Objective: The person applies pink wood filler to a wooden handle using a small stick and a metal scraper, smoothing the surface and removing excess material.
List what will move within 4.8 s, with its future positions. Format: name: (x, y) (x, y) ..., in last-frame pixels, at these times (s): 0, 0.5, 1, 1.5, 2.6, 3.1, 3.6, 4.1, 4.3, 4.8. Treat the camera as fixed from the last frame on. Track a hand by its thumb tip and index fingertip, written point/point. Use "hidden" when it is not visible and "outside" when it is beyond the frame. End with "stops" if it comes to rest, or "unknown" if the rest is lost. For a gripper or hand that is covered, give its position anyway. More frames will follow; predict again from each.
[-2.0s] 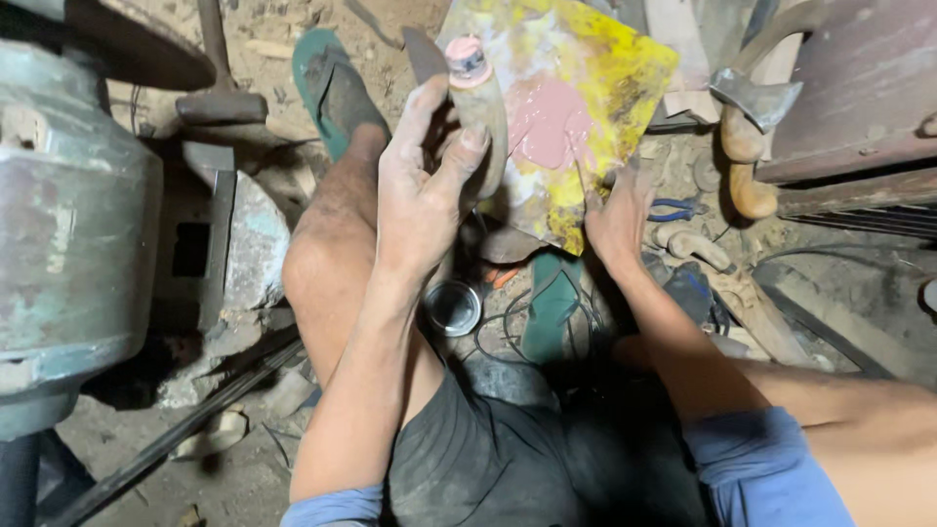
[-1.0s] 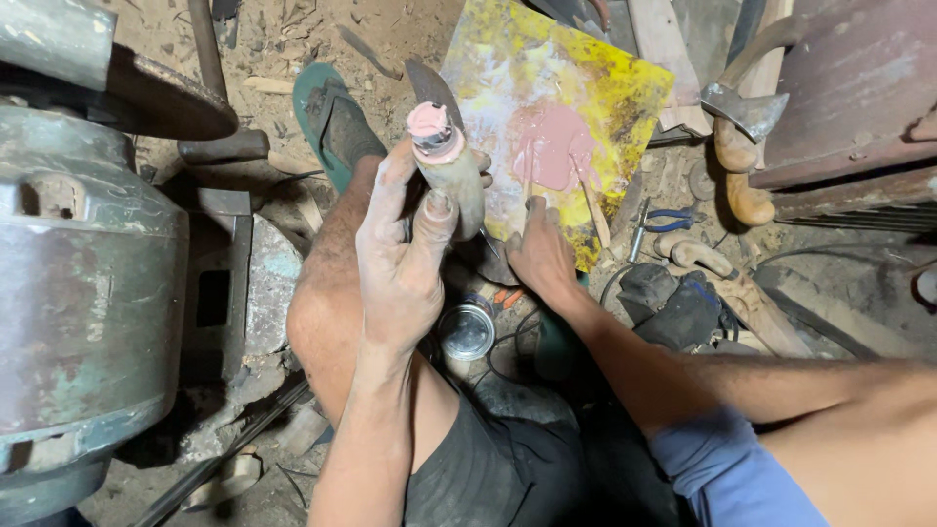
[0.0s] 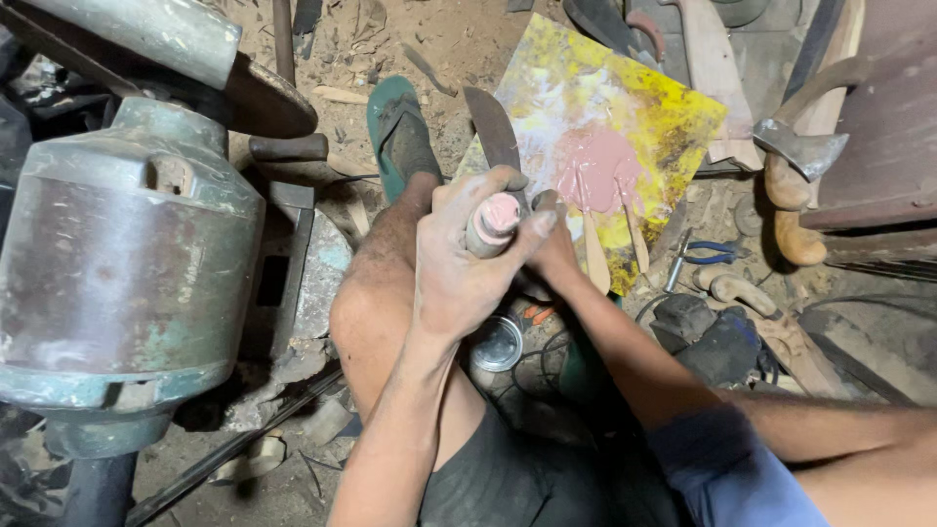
wooden handle with metal ferrule: (492, 228) (595, 260) (619, 307) (594, 278) (533, 224) (552, 216) (542, 218) (535, 218) stops
large steel knife blade: (498, 146) (864, 275) outside outside (674, 283) (676, 271) (673, 274) (662, 267) (661, 268) (678, 314)
left hand: (550, 221)/(527, 185) (588, 263)/(610, 231) (610, 312)/(634, 289) (641, 307)/(652, 278) (584, 235)/(569, 207) (610, 233)/(590, 194) (599, 230)/(579, 195) (594, 229)/(577, 194) stops
right hand: (508, 211)/(532, 196) (715, 236)/(731, 162) (742, 274)/(722, 191) (711, 227)/(667, 193) (639, 265)/(645, 259) (634, 261)/(636, 252) (631, 261)/(636, 254) (628, 263)/(632, 250) (627, 263)/(633, 252) (624, 265)/(618, 262)

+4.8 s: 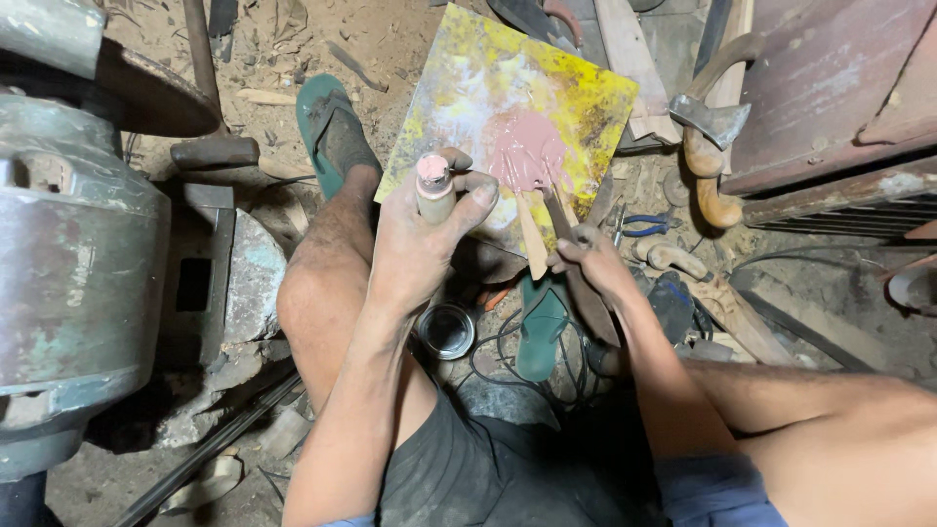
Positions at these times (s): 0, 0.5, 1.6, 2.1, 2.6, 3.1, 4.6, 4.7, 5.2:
wooden handle with metal ferrule: (433, 192) (432, 189) (512, 258) (486, 255) (471, 279) (468, 274) (464, 248) stops
large steel knife blade: (575, 271) (578, 262) (534, 233) (519, 239) (514, 228) (512, 229) (509, 239) stops
thin wooden stick: (565, 205) (565, 205) (565, 205) (566, 199) (579, 165) (567, 182) (566, 195) stops
left hand: (489, 196)/(472, 167) (487, 197)/(473, 165) (540, 273)/(524, 245) (513, 266)/(502, 240) (488, 293)/(498, 266) (489, 288)/(495, 258) (498, 255)/(487, 257) stops
right hand: (558, 241)/(554, 240) (558, 242)/(566, 226) (535, 219)/(521, 216) (566, 230)/(590, 209) (599, 189)/(598, 172) (586, 195)/(583, 176) (574, 216)/(573, 194) (568, 219)/(571, 199) (574, 213)/(575, 193)

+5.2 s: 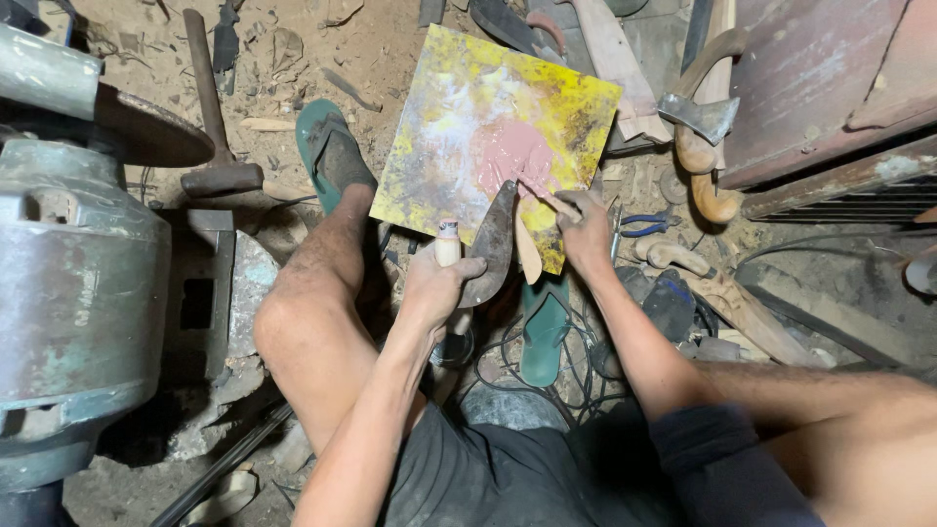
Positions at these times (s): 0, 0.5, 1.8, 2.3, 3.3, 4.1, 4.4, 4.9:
wooden handle with metal ferrule: (448, 258) (447, 256) (450, 294) (451, 292) (458, 283) (466, 286) (466, 283) (487, 284)
large steel knife blade: (492, 247) (491, 245) (483, 248) (484, 248) (490, 248) (482, 222) (476, 227) (509, 229)
left hand: (481, 262)/(475, 259) (480, 258)/(473, 256) (491, 314)/(485, 298) (488, 315)/(481, 298) (476, 262)/(474, 245) (464, 250)/(472, 244) (459, 244)/(468, 247) (485, 255)/(489, 252)
right hand: (561, 217)/(560, 199) (560, 220)/(560, 201) (572, 199)/(560, 184) (580, 203)/(568, 189) (556, 224)/(559, 203) (564, 225)/(575, 209) (565, 233)/(577, 213) (524, 189)/(555, 134)

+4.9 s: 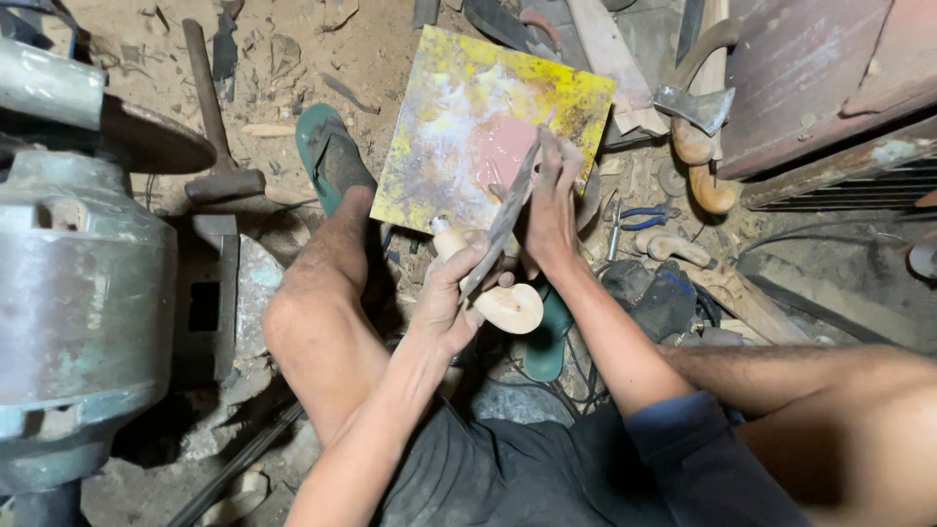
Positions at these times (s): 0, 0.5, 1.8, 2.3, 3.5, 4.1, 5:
wooden handle with metal ferrule: (483, 278) (498, 288) (467, 302) (459, 299) (442, 299) (442, 307) (426, 269)
large steel knife blade: (502, 222) (493, 214) (497, 228) (484, 227) (479, 225) (478, 227) (533, 138)
thin wooden stick: hidden hidden hidden (552, 206) (548, 197) (562, 189) (563, 227)
left hand: (479, 249)/(484, 246) (477, 253)/(487, 261) (506, 293)/(474, 244) (480, 273)/(462, 265) (466, 273)/(449, 260) (465, 278)/(448, 261) (468, 253)/(434, 219)
right hand: (519, 183)/(545, 127) (541, 194)/(524, 191) (527, 194)/(521, 189) (543, 217)/(565, 199) (559, 210)/(561, 191) (582, 205)/(584, 187) (557, 154)/(531, 123)

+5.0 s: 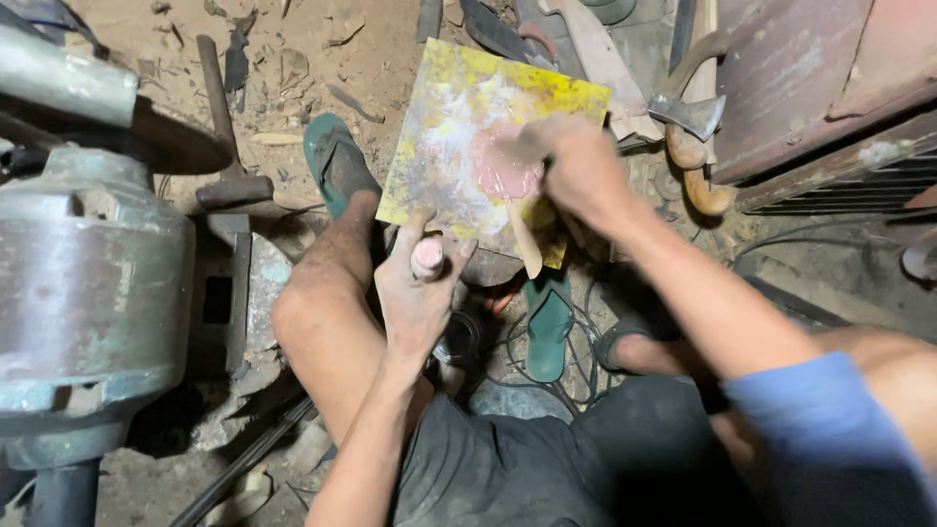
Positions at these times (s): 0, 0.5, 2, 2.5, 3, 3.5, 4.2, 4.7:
wooden handle with metal ferrule: (427, 261) (494, 206) (516, 204) (514, 205) (519, 206) (515, 207) (521, 207) (525, 208)
large steel knife blade: (530, 143) outside (759, 73) (758, 80) (729, 79) (753, 79) (744, 61) (738, 47)
left hand: (468, 246)/(436, 214) (507, 221)/(487, 178) (540, 224)/(522, 186) (538, 225)/(520, 181) (542, 227)/(522, 185) (540, 226)/(520, 188) (540, 231)/(524, 188) (546, 231)/(528, 196)
right hand: (552, 158)/(528, 129) (753, 31)/(756, 6) (677, 113)/(700, 53) (681, 120)/(706, 70) (644, 123)/(660, 93) (683, 111)/(697, 72) (650, 112)/(660, 93) (634, 111)/(638, 122)

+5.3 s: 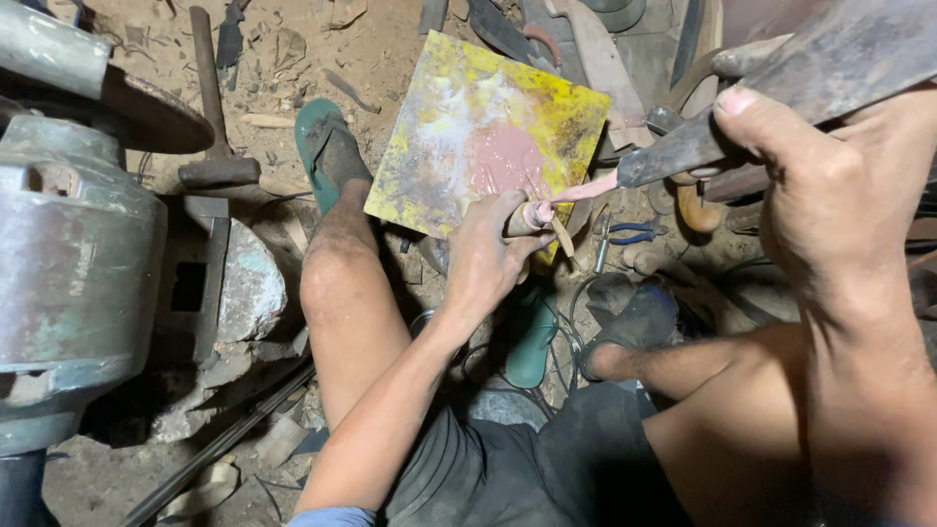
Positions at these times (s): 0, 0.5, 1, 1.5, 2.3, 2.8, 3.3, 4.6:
large steel knife blade: (813, 76) (779, 72) (756, 64) (774, 68) (760, 74) (799, 79) (759, 84) (785, 85)
right hand: (734, 117)/(739, 74) (678, 121)/(687, 111) (659, 123)/(655, 106) (675, 111)/(684, 101) (673, 118)/(679, 115) (718, 120)/(737, 65) (655, 134)/(667, 121) (705, 129)/(720, 82)

